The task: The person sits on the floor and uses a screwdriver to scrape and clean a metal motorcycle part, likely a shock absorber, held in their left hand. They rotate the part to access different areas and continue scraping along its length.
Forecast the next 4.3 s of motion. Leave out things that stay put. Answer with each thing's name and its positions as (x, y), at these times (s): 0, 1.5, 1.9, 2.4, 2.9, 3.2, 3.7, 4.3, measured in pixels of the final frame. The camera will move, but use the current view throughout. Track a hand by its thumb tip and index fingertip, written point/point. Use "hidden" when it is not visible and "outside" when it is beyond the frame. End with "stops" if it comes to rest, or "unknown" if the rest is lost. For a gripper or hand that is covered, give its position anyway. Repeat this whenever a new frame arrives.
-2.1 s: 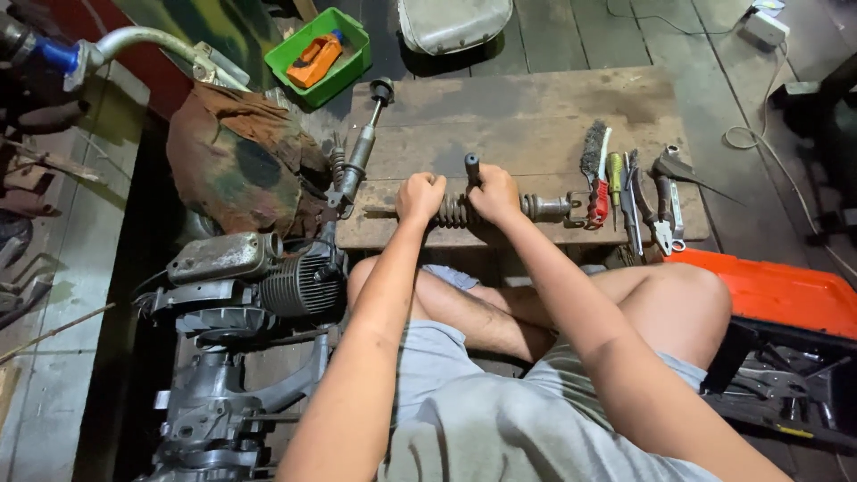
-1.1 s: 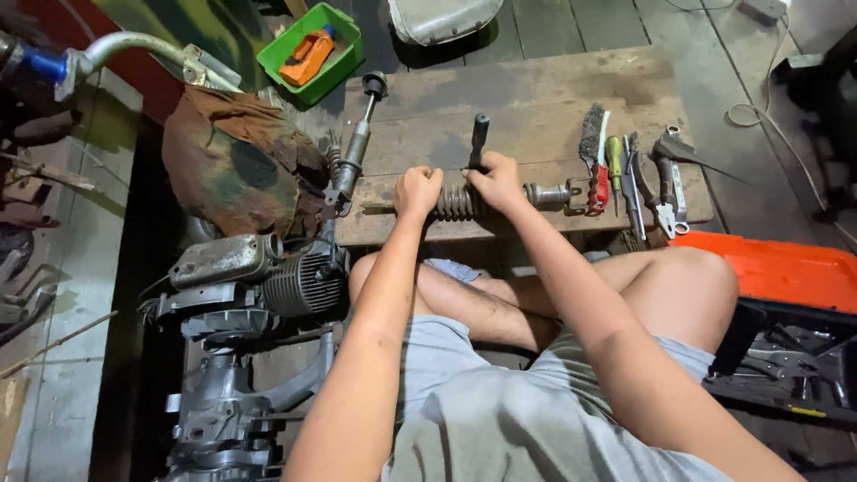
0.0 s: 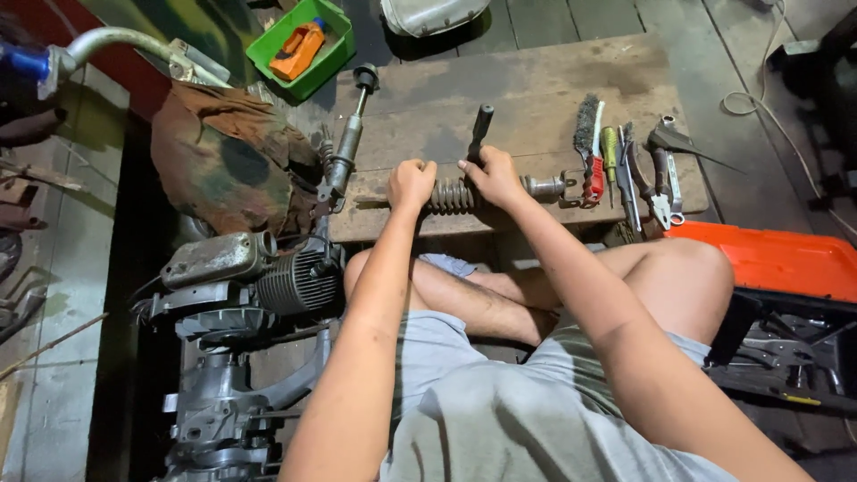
black-handled screwdriver: (478, 137) (480, 151) (479, 156) (485, 153) (488, 150) (492, 148) stops
right hand: (463, 164)/(474, 168) (464, 174)/(473, 173) (465, 177)/(473, 173) (468, 175)/(474, 174) (466, 175)/(474, 176) (469, 171)/(477, 177) (470, 170)/(481, 183) (474, 179)/(479, 156)

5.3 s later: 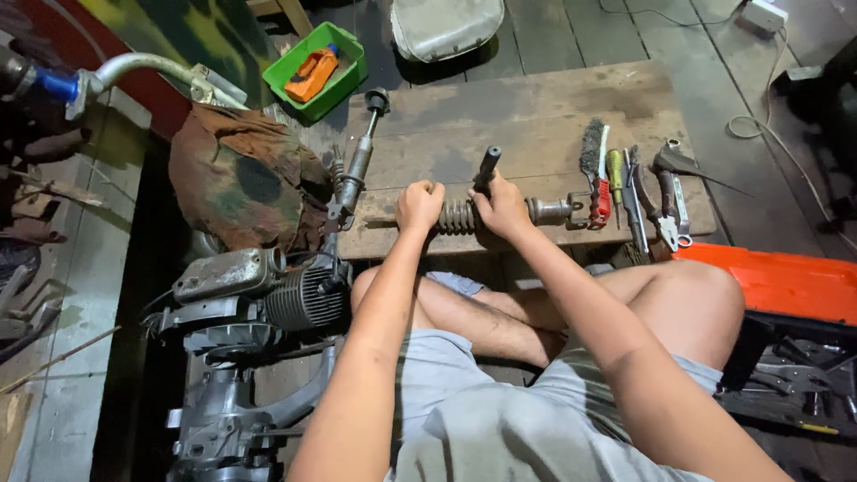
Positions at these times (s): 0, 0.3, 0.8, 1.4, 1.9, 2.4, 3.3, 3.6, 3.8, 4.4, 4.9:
shock absorber with coil spring: (465, 216) (462, 217) (461, 216) (472, 212) stops
black-handled screwdriver: (486, 169) (472, 182) (467, 186) (504, 160) (498, 159) (494, 161) (497, 150) (496, 155) (490, 162) (492, 177) (486, 203)
left hand: (436, 188)/(432, 205) (436, 187)/(431, 204) (435, 189)/(431, 202) (444, 184)/(446, 196) (470, 191)/(463, 201) stops
right hand: (478, 194)/(479, 177) (474, 203)/(478, 195) (473, 204)/(477, 195) (487, 182)/(496, 182) (487, 187)/(497, 181) (482, 188)/(494, 183) (482, 184)/(488, 180) (481, 189)/(486, 184) (480, 191)/(484, 186) (484, 194)/(489, 193) (487, 215)/(489, 206)

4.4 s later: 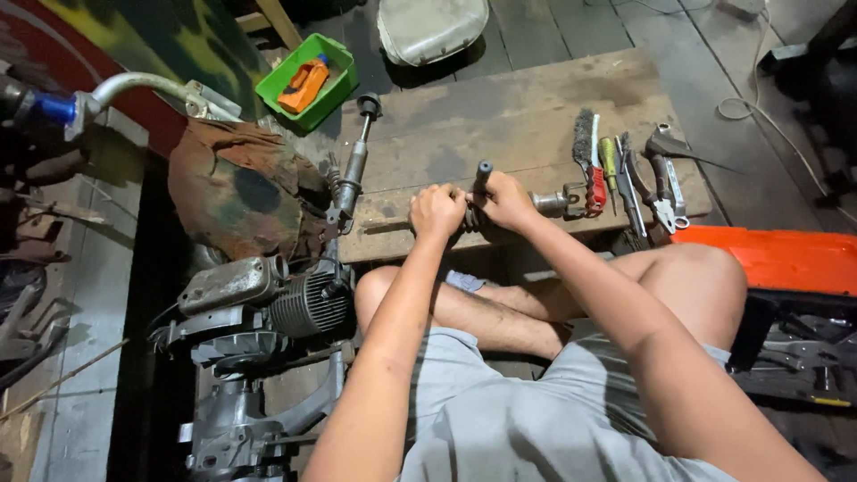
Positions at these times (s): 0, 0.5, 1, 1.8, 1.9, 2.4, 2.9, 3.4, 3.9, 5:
black-handled screwdriver: (481, 179) (477, 205) (482, 214) (484, 209) (488, 212) (492, 217) (492, 217) (490, 248) (483, 256) (491, 248)
right hand: (473, 196)/(478, 195) (478, 217)/(479, 207) (476, 215)/(478, 212) (472, 209)/(477, 212) (472, 211)/(475, 213) (472, 211)/(476, 213) (472, 213)/(476, 211) (471, 223)/(477, 216) (467, 231)/(475, 223) (472, 221)/(474, 217)

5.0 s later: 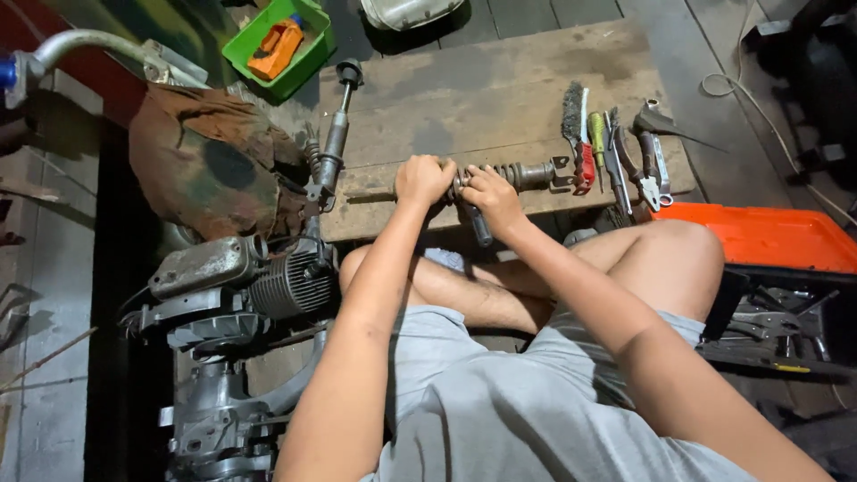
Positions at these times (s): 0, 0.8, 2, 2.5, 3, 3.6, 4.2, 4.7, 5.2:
black-handled screwdriver: (478, 224) (477, 215) (479, 223) (476, 231) (482, 226) (481, 222) (478, 224) (498, 224) (530, 151)
left hand: (448, 164)/(437, 180) (447, 156)/(440, 166) (447, 152)/(442, 164) (448, 155)/(443, 166) (449, 151)/(439, 173) (453, 150)/(446, 154) (452, 149)/(446, 159) (451, 149)/(446, 161) (459, 146)/(443, 155)
right hand: (460, 195)/(461, 192) (461, 188)/(467, 191) (463, 192)/(462, 191) (460, 197)/(459, 196) (460, 196)/(460, 192) (460, 191)/(461, 188) (460, 194)/(460, 190) (472, 188)/(481, 190) (493, 145)/(496, 138)

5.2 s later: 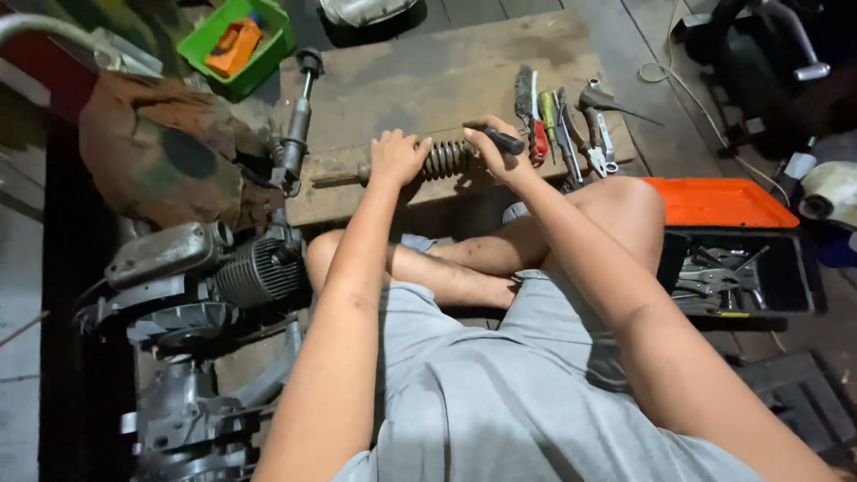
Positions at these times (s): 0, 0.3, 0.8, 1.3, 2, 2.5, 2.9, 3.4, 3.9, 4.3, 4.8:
black-handled screwdriver: (498, 138) (467, 130) (469, 105) (447, 84) (435, 104) (427, 107) stops
left hand: (429, 136)/(413, 146) (427, 139)/(419, 150) (423, 139)/(417, 151) (423, 146)/(415, 154) (422, 150)/(417, 154) stops
right hand: (462, 132)/(464, 126) (441, 136)/(445, 124) (430, 111)/(433, 114) (426, 128)/(430, 121) (421, 137)/(427, 139) (424, 141)/(425, 139) (423, 141)/(427, 139) (421, 143)/(426, 144) stops

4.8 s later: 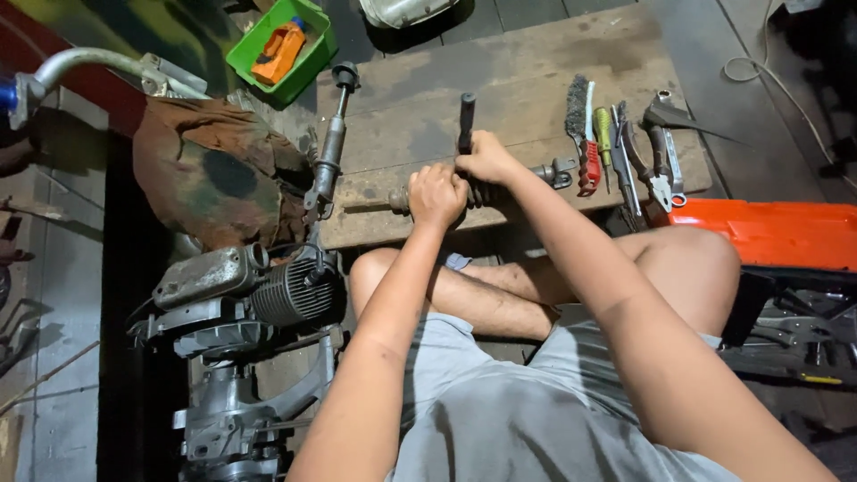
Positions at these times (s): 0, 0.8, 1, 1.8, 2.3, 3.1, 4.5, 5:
left hand: (458, 177)/(453, 175) (461, 178)/(454, 176) (461, 178)/(454, 178) (461, 180)/(453, 180) (461, 185)/(452, 184) (461, 189)/(453, 187) stops

